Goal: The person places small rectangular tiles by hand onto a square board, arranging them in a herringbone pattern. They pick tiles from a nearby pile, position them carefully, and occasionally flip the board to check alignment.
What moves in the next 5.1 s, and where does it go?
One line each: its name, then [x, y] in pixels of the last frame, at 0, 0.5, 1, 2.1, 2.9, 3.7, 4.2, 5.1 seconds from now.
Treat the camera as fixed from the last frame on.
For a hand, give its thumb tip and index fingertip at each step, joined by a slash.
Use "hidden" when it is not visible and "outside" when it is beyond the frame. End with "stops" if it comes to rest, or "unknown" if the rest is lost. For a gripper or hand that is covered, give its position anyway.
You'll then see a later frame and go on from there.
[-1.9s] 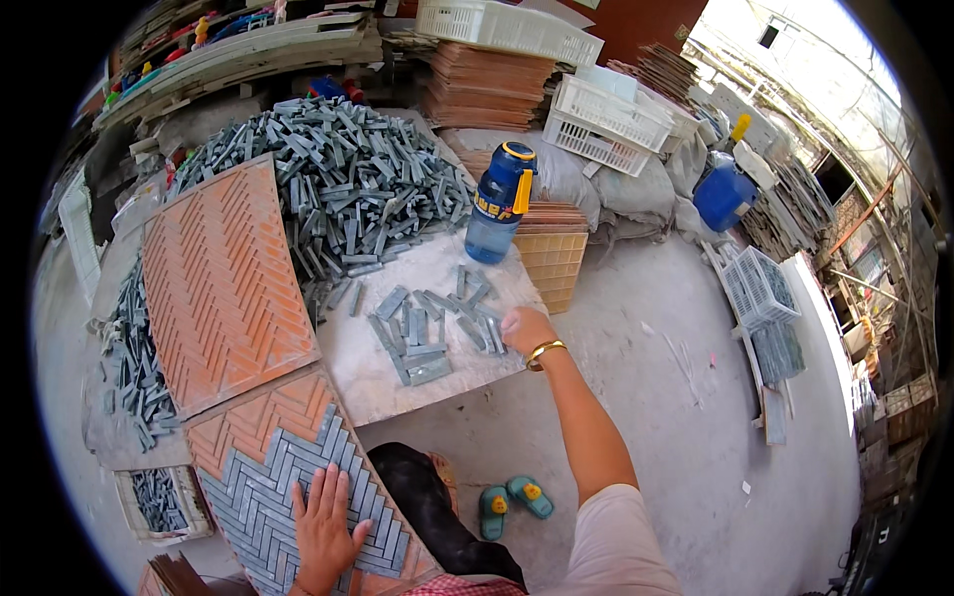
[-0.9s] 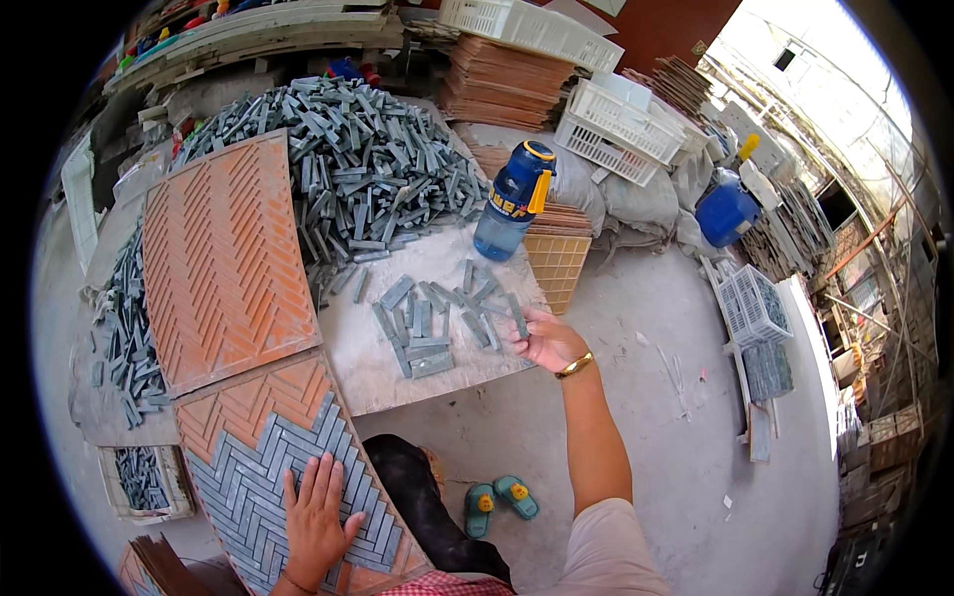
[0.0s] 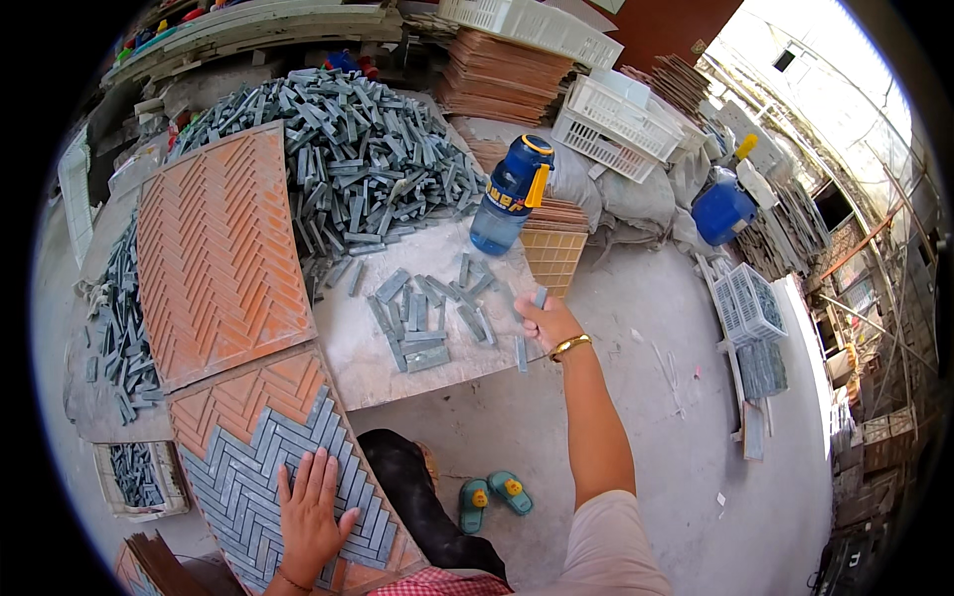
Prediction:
bunch of grey tiles: [538, 301] [539, 305] [535, 345] [488, 322] [512, 318] [470, 341] [486, 337] [502, 322]
right hand: [517, 300]/[519, 306] [525, 305]/[528, 308] [525, 346]/[532, 353] [475, 327]/[488, 312] [493, 325]/[507, 315] [463, 352]/[469, 330] [475, 351]/[479, 332] [487, 328]/[485, 313]

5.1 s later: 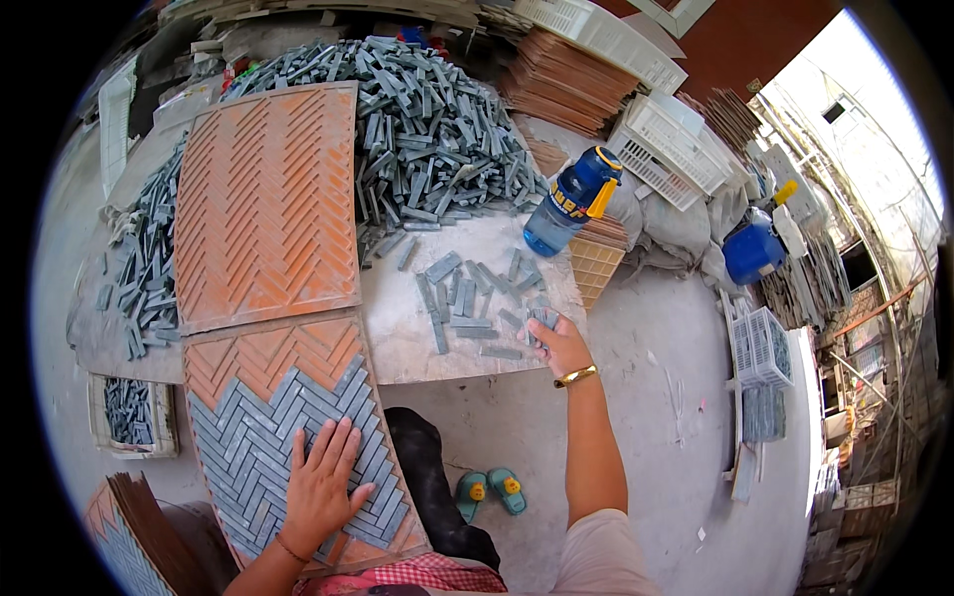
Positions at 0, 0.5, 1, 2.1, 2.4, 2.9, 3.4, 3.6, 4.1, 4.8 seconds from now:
bunch of grey tiles: [541, 322] [448, 327] [498, 340] [520, 309] [487, 289] [504, 288] [439, 272] [474, 258] [498, 279] [344, 493]
right hand: [526, 325]/[525, 311] [437, 340]/[456, 324] [487, 326]/[498, 325] [502, 315]/[503, 305] [476, 300]/[484, 281] [487, 298]/[493, 282] [452, 273]/[439, 258] [475, 260]/[465, 253] [500, 273]/[488, 261] [334, 508]/[329, 480]

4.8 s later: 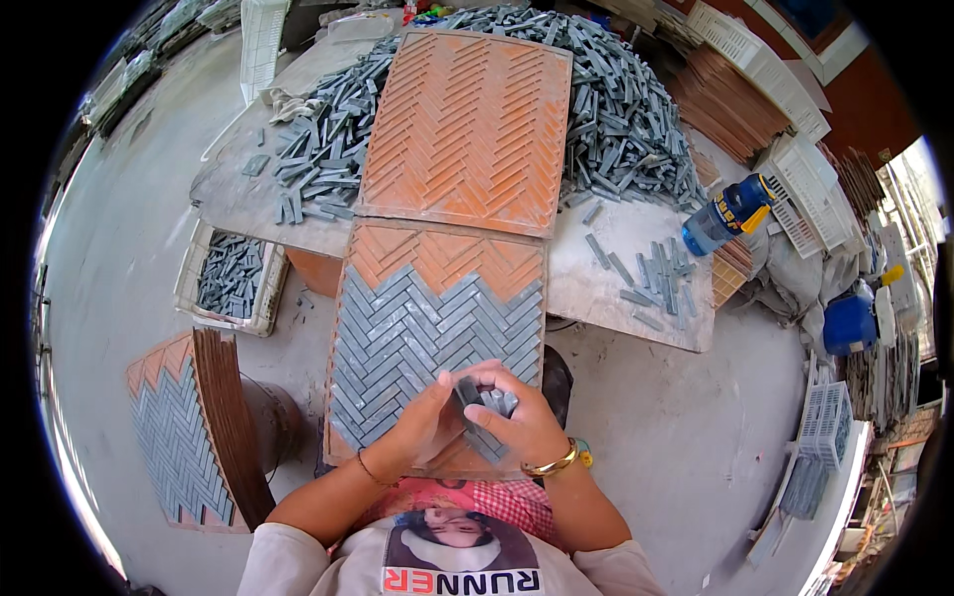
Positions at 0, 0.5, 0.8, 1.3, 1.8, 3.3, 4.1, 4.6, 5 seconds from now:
bunch of grey tiles: [487, 398] [427, 456] [435, 467] [410, 465] [410, 465] [304, 446] [327, 454] [328, 456] [335, 458]
grey rectangular tile: hidden hidden [452, 454] [538, 447] [516, 455] hidden hidden hidden hidden
left hand: [447, 369]/[495, 363] [432, 447]/[444, 428] [443, 462]/[452, 443] [422, 469]/[431, 444] [422, 464]/[428, 446] [302, 440]/[307, 417] [327, 452]/[338, 422] [329, 452]/[336, 424] [336, 457]/[347, 423]
right hand: [473, 409]/[475, 383] [455, 458]/[458, 422] [458, 470]/[463, 452] [560, 446]/[557, 434] [532, 445]/[534, 435] [463, 466]/[457, 454] [467, 466]/[464, 460] [468, 469]/[465, 463] [455, 470]/[453, 459]

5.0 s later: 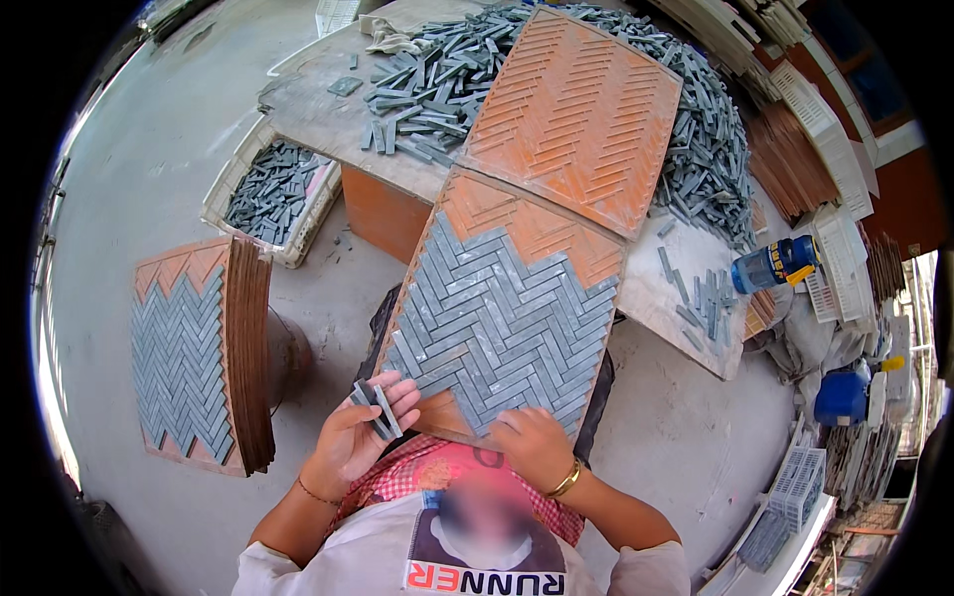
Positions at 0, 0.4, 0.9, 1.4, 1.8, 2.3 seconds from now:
bunch of grey tiles: [376, 410] [398, 417] [341, 398] [339, 399] [338, 397] [349, 400]
left hand: [380, 409]/[394, 374] [401, 415]/[428, 377] [344, 396]/[362, 352] [342, 394]/[359, 353] [340, 393]/[357, 354] [351, 394]/[372, 358]
right hand: [497, 443]/[498, 432] [429, 428]/[425, 409] [457, 422]/[454, 407] [456, 408]/[453, 397] [454, 406]/[458, 392] [439, 418]/[442, 406]

